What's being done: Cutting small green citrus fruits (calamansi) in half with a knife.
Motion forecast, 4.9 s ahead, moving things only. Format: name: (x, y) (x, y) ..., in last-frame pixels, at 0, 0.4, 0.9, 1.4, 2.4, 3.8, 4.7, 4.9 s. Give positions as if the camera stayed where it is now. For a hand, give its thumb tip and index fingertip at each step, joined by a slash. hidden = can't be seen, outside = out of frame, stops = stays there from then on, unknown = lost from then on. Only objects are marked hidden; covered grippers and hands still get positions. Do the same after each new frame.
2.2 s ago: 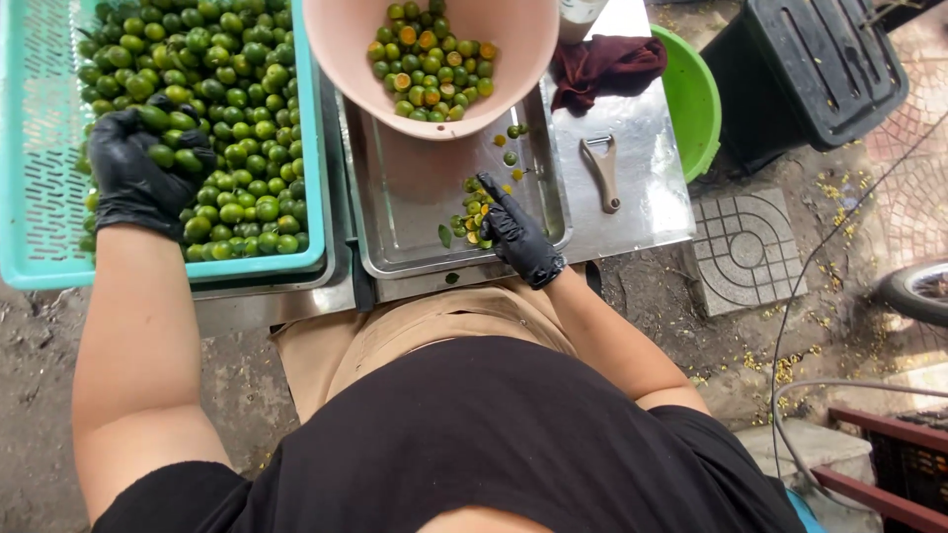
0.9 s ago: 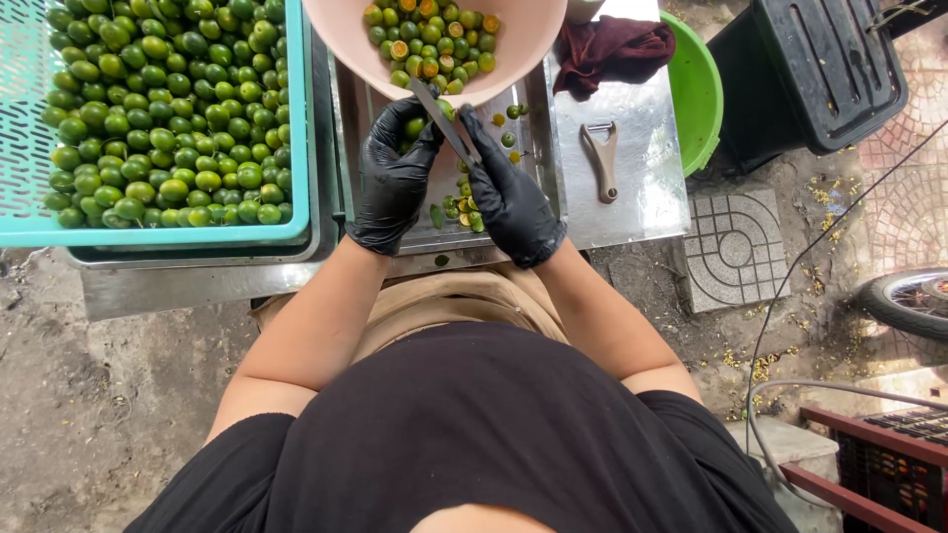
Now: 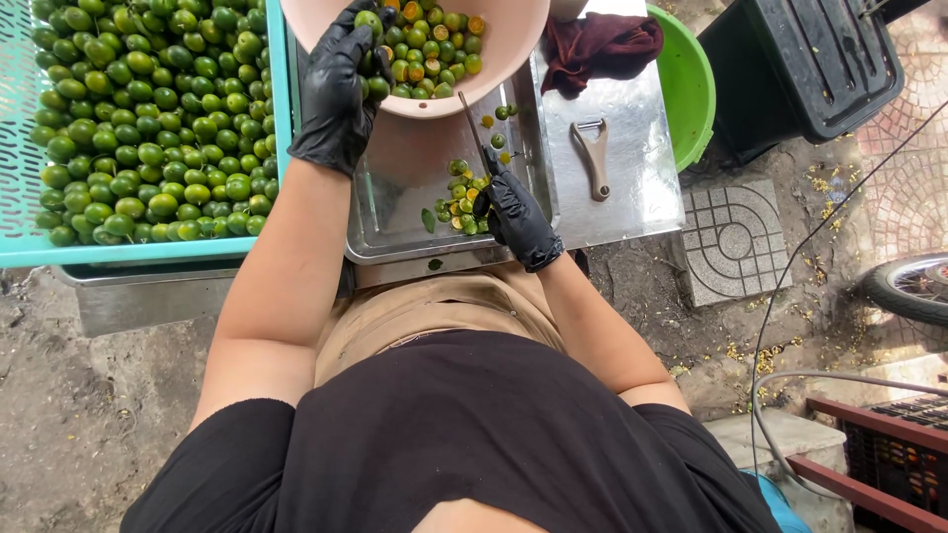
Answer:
small kitchen knife: (486, 163) (451, 147) (450, 108) (480, 145) (471, 162) (468, 156) (455, 165) (447, 128)
handful of green calamansi: (372, 56) (407, 116) (429, 123) (421, 120) (409, 119) (356, 40) (419, 105) (431, 116)
left hand: (364, 31)/(373, 0) (414, 99)/(409, 68) (435, 118)/(434, 97) (417, 88)/(440, 75) (399, 96)/(412, 57) outside/(354, 2) (417, 116)/(412, 85) (431, 130)/(427, 101)
right hand: (489, 184)/(483, 150) (460, 179)/(463, 117) (456, 137)/(453, 86) (486, 166)/(479, 125) (476, 186)/(491, 126) (472, 181)/(471, 141) (466, 189)/(465, 124) (458, 159)/(454, 100)

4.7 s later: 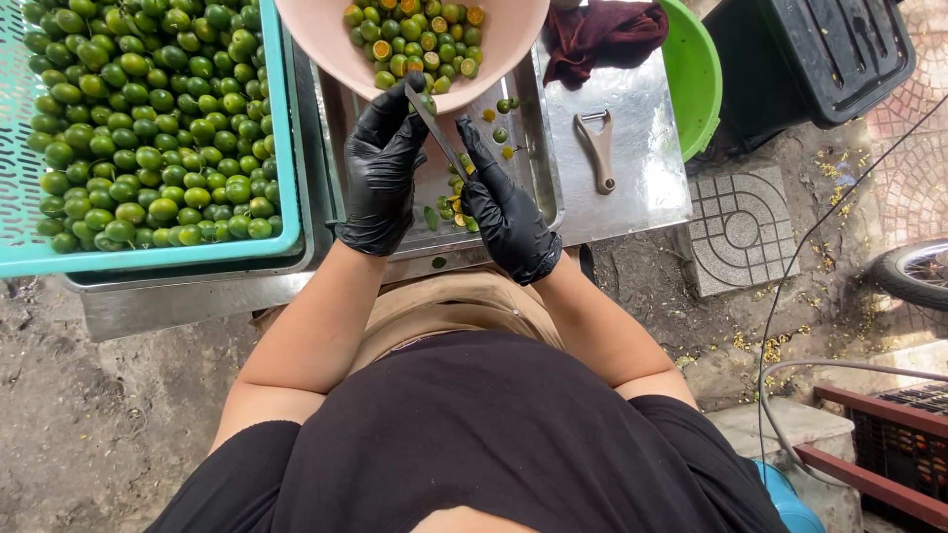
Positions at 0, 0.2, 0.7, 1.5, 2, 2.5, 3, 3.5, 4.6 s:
small kitchen knife: (458, 166) (449, 128) (479, 154) (442, 164) (481, 140) (477, 171) (492, 177) (486, 172) (440, 163)
handful of green calamansi: (421, 105) (433, 116) (365, 55) (405, 92) hidden hidden hidden hidden hidden
handful of green calamansi: hidden hidden hidden hidden hidden hidden hidden (159, 90) (407, 103)
left hand: (419, 116)/(414, 84) (434, 130)/(429, 100) (369, 54)/(356, 9) (391, 103)/(393, 72) (392, 48)/outside (265, 125)/(235, 89) (260, 167)/(243, 140) (106, 56)/(140, 47) (400, 116)/(401, 85)
right hand: (469, 190)/(468, 123) (461, 159)/(457, 99) (485, 180)/(480, 143) (453, 193)/(448, 130) (480, 164)/(490, 108) (486, 192)/(481, 152) (498, 201)/(496, 163) (496, 198)/(491, 167) (456, 194)/(459, 129)

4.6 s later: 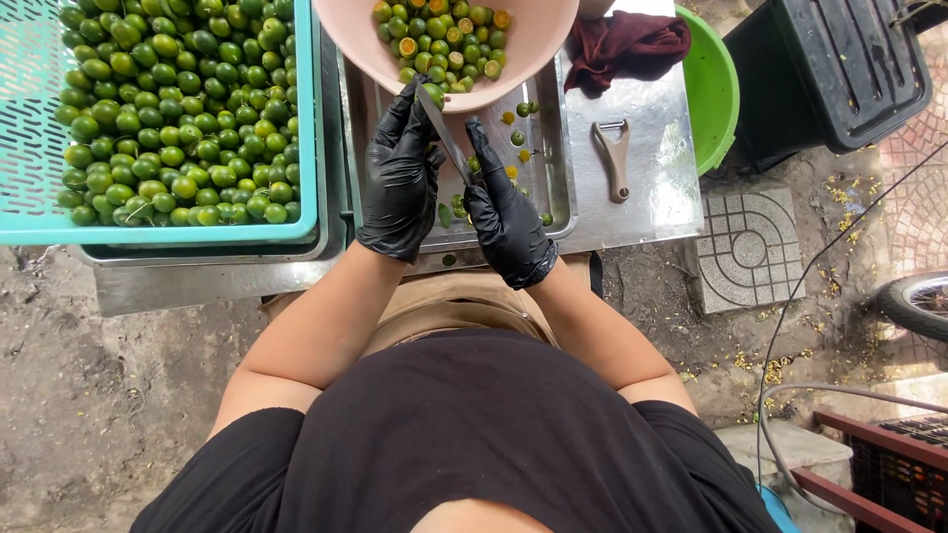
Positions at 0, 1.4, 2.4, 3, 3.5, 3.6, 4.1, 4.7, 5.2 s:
small kitchen knife: (458, 161) (481, 151) (505, 168) (494, 176) (501, 173) (497, 177) (471, 165) (487, 114) (545, 175)
handful of green calamansi: (430, 101) (448, 94) hidden hidden hidden hidden hidden hidden hidden
handful of green calamansi: hidden hidden hidden hidden (181, 54) (186, 49) (405, 116) (465, 130) hidden
left hand: (421, 112)/(425, 82) (435, 95)/(438, 66) unknown
right hand: (471, 193)/(479, 129) (490, 185)/(504, 126) (514, 192)/(508, 162) (505, 195)/(496, 167) (513, 197)/(503, 170) (508, 199)/(499, 171) (481, 201)/(482, 140) (493, 149)/(499, 103) (548, 189)/(545, 164)

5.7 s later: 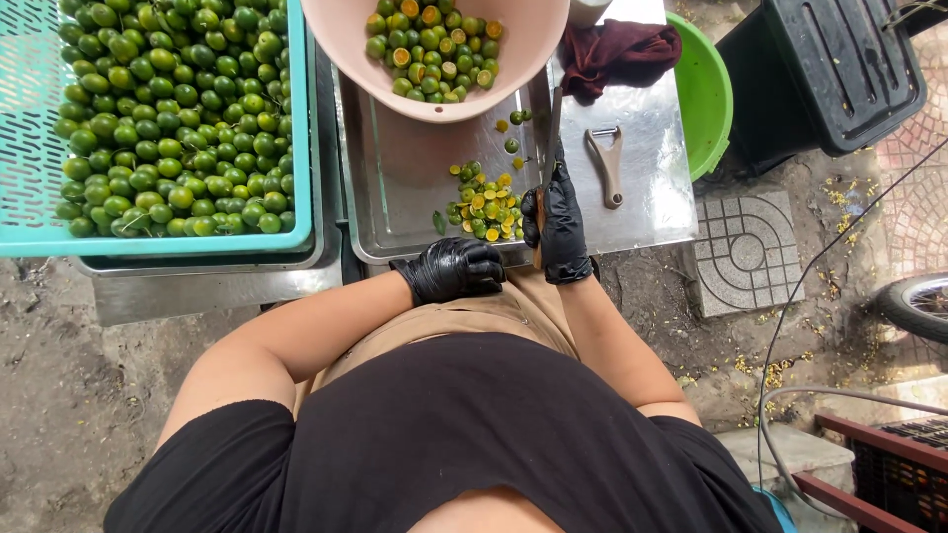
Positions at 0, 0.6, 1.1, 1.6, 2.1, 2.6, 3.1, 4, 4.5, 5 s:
small kitchen knife: (545, 175) (532, 171) (513, 150) (483, 170) (449, 144) (499, 172) (486, 167) (467, 178) (493, 168) (500, 190)
handful of green calamansi: hidden hidden (420, 122) (425, 123) (436, 126) (360, 20) (427, 105) (436, 119) (438, 35) hidden
left hand: (495, 290)/(500, 279) (483, 250)/(492, 239) (407, 100)/(425, 67) (417, 118)/(421, 80) (430, 133)/(433, 99) (365, 24)/outside (425, 116)/(420, 64) (432, 133)/(424, 103) (443, 54)/(429, 27) unknown
right hand: (552, 189)/(553, 158) (533, 187)/(554, 143) (516, 186)/(522, 142) (490, 203)/(501, 135) (463, 179)/(462, 123) (503, 197)/(501, 160) (489, 201)/(497, 145) (473, 209)/(477, 145) (502, 196)/(497, 153) (503, 206)/(513, 166)

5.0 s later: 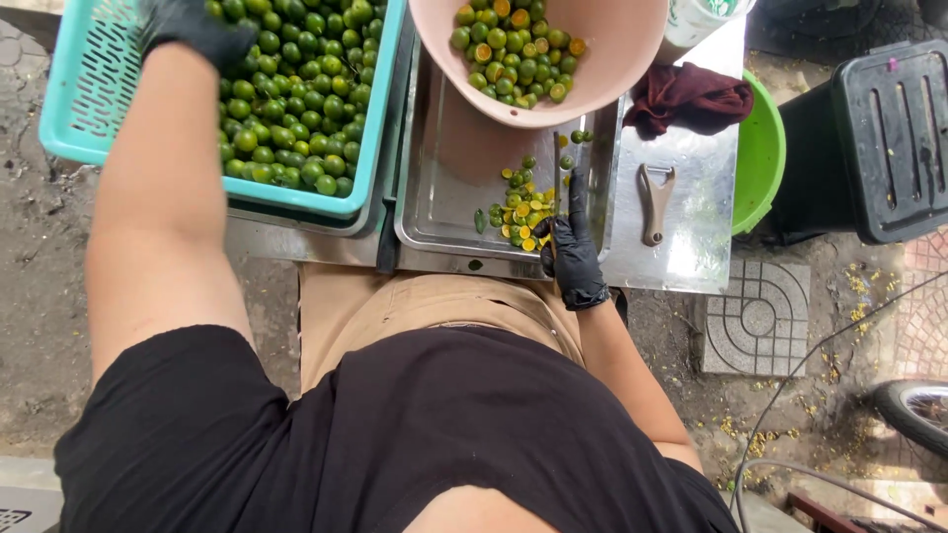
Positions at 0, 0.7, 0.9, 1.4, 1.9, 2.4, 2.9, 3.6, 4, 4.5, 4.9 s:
small kitchen knife: (557, 203) (568, 201) (571, 200) (572, 199) (545, 166) (541, 165) (520, 174) (563, 172) (562, 169) (546, 160) (569, 144)
handful of green calamansi: hidden hidden hidden (314, 21) (477, 102) (485, 119) (477, 117) (497, 34) (523, 118) (532, 112) (554, 136)
right hand: (557, 220)/(575, 182) (573, 199)/(561, 177) (576, 197)/(566, 175) (571, 204)/(562, 178) (545, 192)/(541, 139) (546, 203)/(548, 137) (524, 207)/(533, 147) (562, 203)/(581, 155) (560, 200)/(587, 147) (549, 184)/(578, 128) (561, 164)/(574, 120)

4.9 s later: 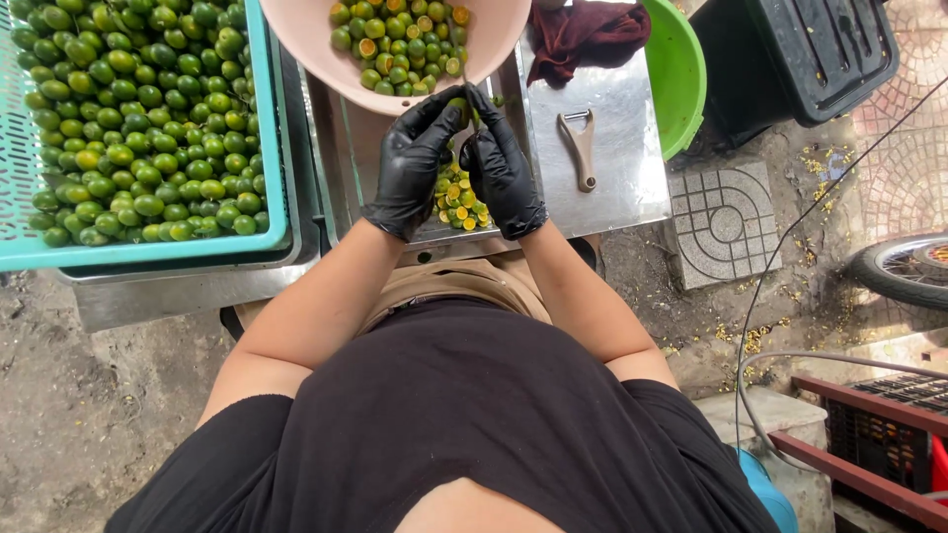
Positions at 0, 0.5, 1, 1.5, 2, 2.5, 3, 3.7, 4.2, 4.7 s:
small kitchen knife: (472, 118) (498, 121) (474, 152) (438, 146) (472, 119) (466, 143) (448, 101) (505, 186) (478, 181) (449, 164)
handful of green calamansi: (455, 114) (430, 103) (374, 67) (410, 91) (412, 77) (414, 62) (431, 101) hidden hidden hidden
handful of green calamansi: hidden hidden hidden hidden hidden hidden hidden hidden (105, 123) (340, 114)
left hand: (451, 115)/(454, 91) (426, 91)/(434, 78) (360, 42)/(367, 12) (403, 97)/(402, 70) (405, 75)/(400, 39) (401, 76)/(398, 37) (430, 118)/(422, 87) (179, 155)/(125, 130) (70, 82)/(89, 80) (304, 69)/(326, 43)
right hand: (470, 141)/(471, 93) (506, 141)/(504, 104) (486, 176)/(473, 164) (447, 177)/(449, 114) (478, 153)/(483, 95) (473, 173)/(477, 124) (444, 128)/(447, 70) (514, 202)/(506, 187) (489, 203)/(482, 169) (465, 195)/(456, 148)

